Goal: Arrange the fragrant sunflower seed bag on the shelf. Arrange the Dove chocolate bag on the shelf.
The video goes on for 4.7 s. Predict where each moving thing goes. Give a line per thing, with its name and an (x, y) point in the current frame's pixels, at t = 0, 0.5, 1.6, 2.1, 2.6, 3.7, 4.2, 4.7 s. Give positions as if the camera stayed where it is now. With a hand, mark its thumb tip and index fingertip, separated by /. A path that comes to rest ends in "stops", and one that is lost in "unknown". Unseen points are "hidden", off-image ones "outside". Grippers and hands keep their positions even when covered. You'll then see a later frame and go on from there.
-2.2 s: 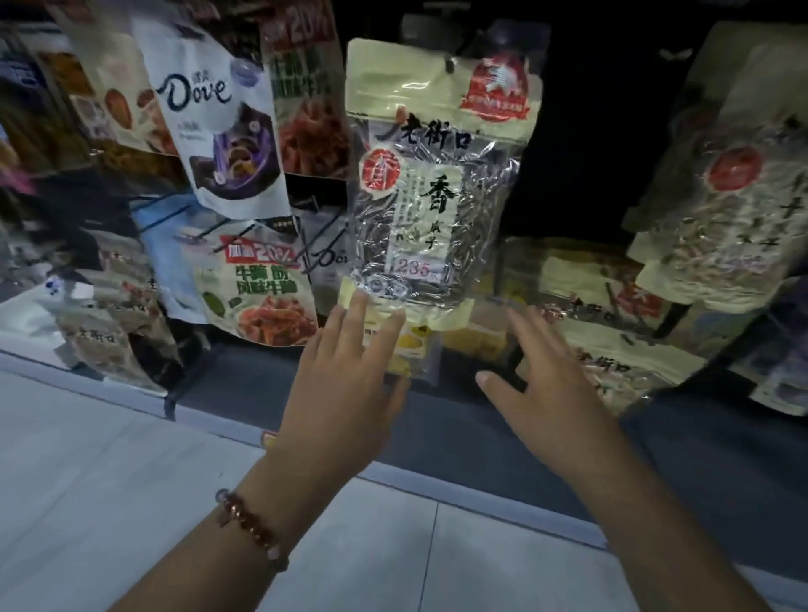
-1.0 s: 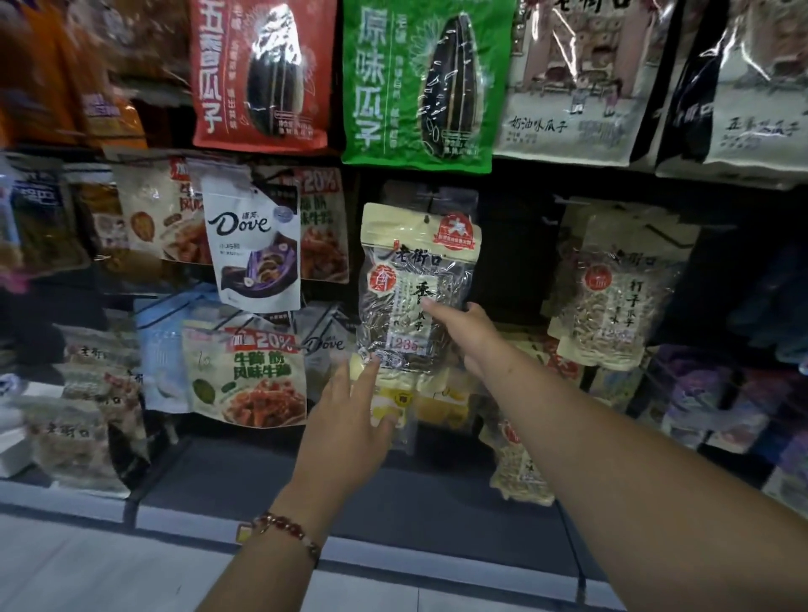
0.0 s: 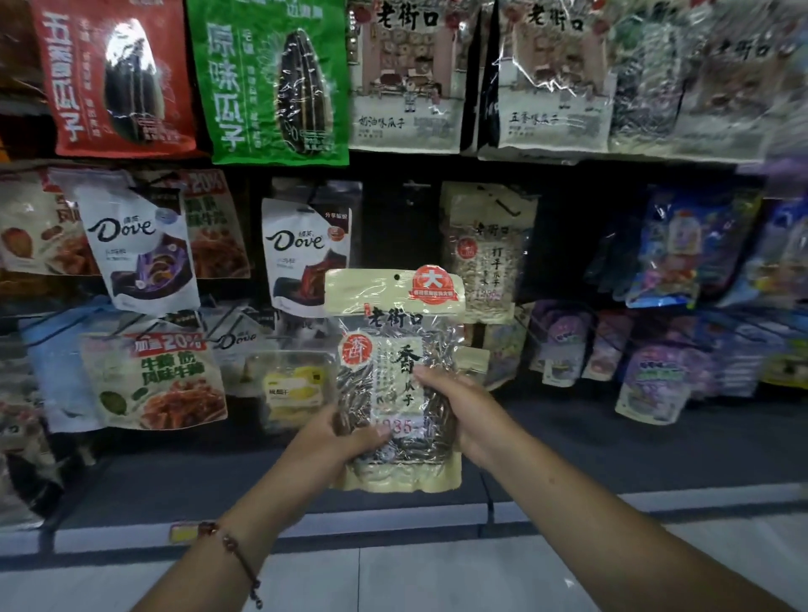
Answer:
cream and clear sunflower seed bag: (396, 379) (501, 318) (514, 282) (511, 284) (507, 284) (479, 277) stops
left hand: (396, 433)/(378, 409) (507, 351)/(478, 338) (504, 316)/(473, 289) (498, 320)/(475, 293) (496, 320)/(469, 291) (369, 405)/(347, 354) (273, 396)/(245, 346) (238, 395)/(215, 348)
right hand: (405, 374)/(409, 380) (520, 347)/(527, 341) (536, 310)/(532, 312) (531, 312)/(527, 318) (527, 307)/(526, 314) (440, 383)/(455, 341) (328, 315)/(369, 282) (292, 283)/(301, 282)

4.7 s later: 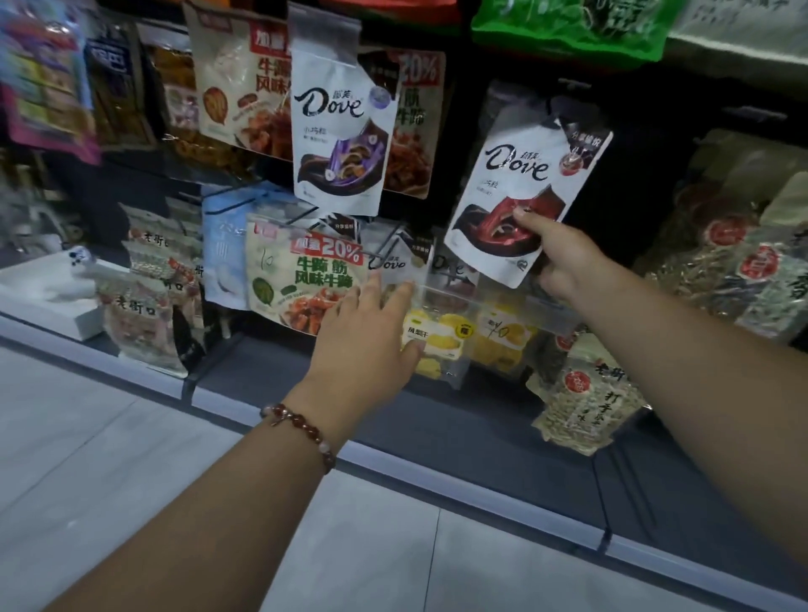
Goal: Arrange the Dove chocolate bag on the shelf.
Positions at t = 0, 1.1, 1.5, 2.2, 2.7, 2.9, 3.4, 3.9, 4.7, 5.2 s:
white and red Dove chocolate bag: (524, 197) (348, 422) (303, 389) (288, 330) (281, 314) (265, 319) (233, 312) (241, 316) (293, 276) (291, 271)
beef tendon snack bag: (307, 278) (307, 278) (307, 278) (307, 278) (316, 267) (310, 268) (313, 276) (313, 304) (351, 345) (326, 342)
left hand: (424, 333)/(408, 270) (326, 351)/(323, 322) (304, 325)/(294, 325) (289, 282)/(288, 286) (280, 271)/(284, 273) (269, 268)/(271, 270) (243, 268)/(246, 269) (240, 272)/(245, 275) (284, 247)/(286, 248) (286, 241)/(288, 237)
right hand: (504, 216)/(507, 219) (366, 427)/(364, 418) (317, 380)/(315, 384) (364, 288)/(349, 302) (336, 291)/(377, 251) (315, 310)/(357, 258) (320, 263)/(334, 218) (312, 265)/(311, 273) (350, 250)/(350, 264) (332, 266)/(331, 281)

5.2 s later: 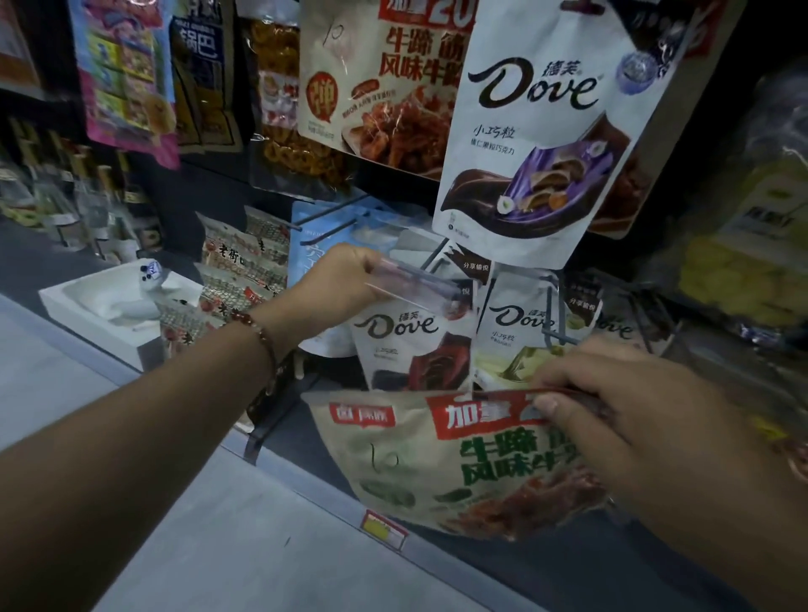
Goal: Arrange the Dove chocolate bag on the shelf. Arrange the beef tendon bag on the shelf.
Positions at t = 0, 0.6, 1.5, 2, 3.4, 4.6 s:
beef tendon snack bag: (465, 461) (466, 454) outside outside (328, 91) (326, 67)
left hand: (409, 294)/(411, 286) (377, 296)/(400, 293) outside outside outside (444, 106)/outside
right hand: (538, 386)/(530, 411) (534, 391)/(528, 405) outside outside outside (498, 178)/(498, 19)

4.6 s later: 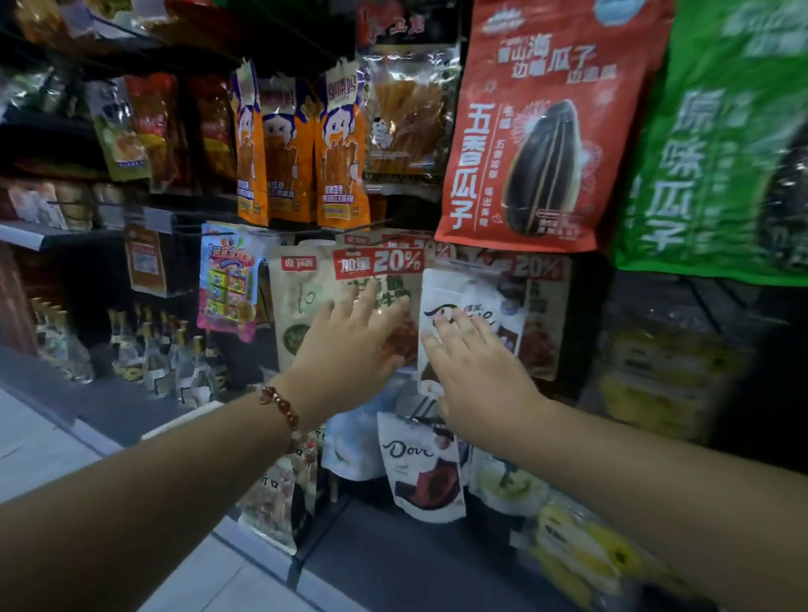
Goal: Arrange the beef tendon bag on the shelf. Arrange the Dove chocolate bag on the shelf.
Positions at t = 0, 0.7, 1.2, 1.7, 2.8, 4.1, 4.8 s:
white and purple Dove chocolate bag: (473, 315) (479, 339) (526, 575) outside (533, 551) (509, 500) (510, 506)
left hand: (404, 349)/(402, 289) (473, 359)/(463, 318) (515, 541)/(504, 499) outside (513, 484)/(508, 493) (496, 479)/(478, 447) outside/(544, 563)
right hand: (432, 384)/(422, 315) (481, 349)/(479, 347) (560, 553)/(545, 538) outside (555, 518)/(547, 534) (524, 514)/(554, 490) outside/(607, 553)

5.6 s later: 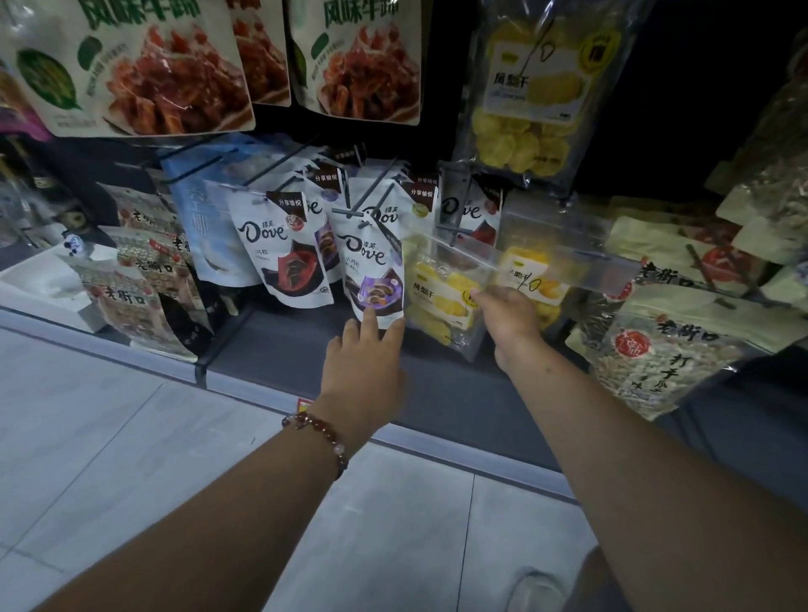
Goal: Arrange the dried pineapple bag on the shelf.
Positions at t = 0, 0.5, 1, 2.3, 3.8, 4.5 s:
clear dried pineapple bag: (444, 297) (454, 313) (477, 378) (519, 438) (568, 327) (607, 351)
left hand: (399, 367)/(398, 313) (400, 369)/(396, 314) (432, 376)/(421, 313) (513, 375)/(506, 406) (562, 259)/(582, 263) (515, 347)/(507, 270)
right hand: (473, 287)/(481, 290) (483, 282)/(484, 293) (514, 315)/(507, 320) (582, 348)/(580, 348) (638, 246)/(628, 245) (641, 312)/(651, 278)

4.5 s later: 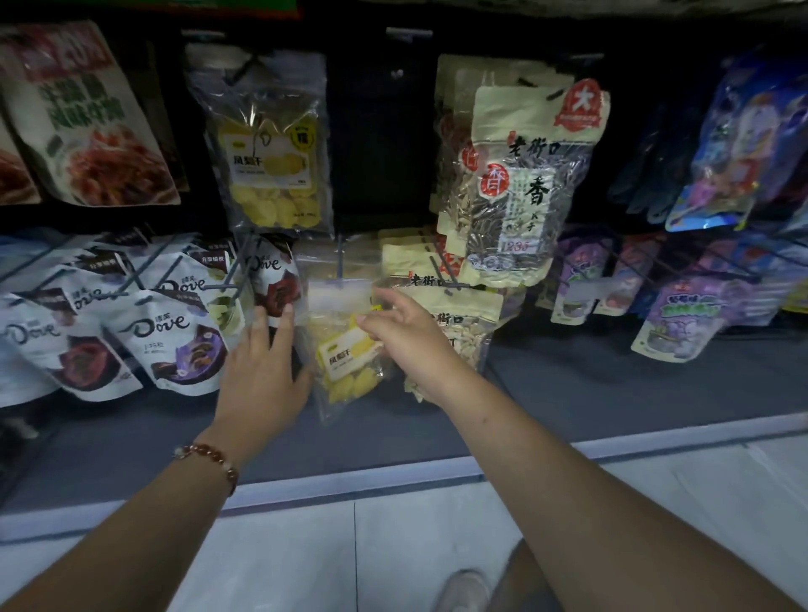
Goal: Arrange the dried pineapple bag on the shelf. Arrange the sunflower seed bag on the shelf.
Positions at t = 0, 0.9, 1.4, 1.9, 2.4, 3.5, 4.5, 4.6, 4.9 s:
clear dried pineapple bag: (346, 350) (328, 340) (328, 340) hidden hidden hidden hidden hidden hidden
left hand: (307, 368)/(282, 308) (191, 553)/(179, 452) outside outside unknown
right hand: (355, 315)/(372, 289) (371, 533)/(374, 445) (181, 464)/(184, 355) outside unknown

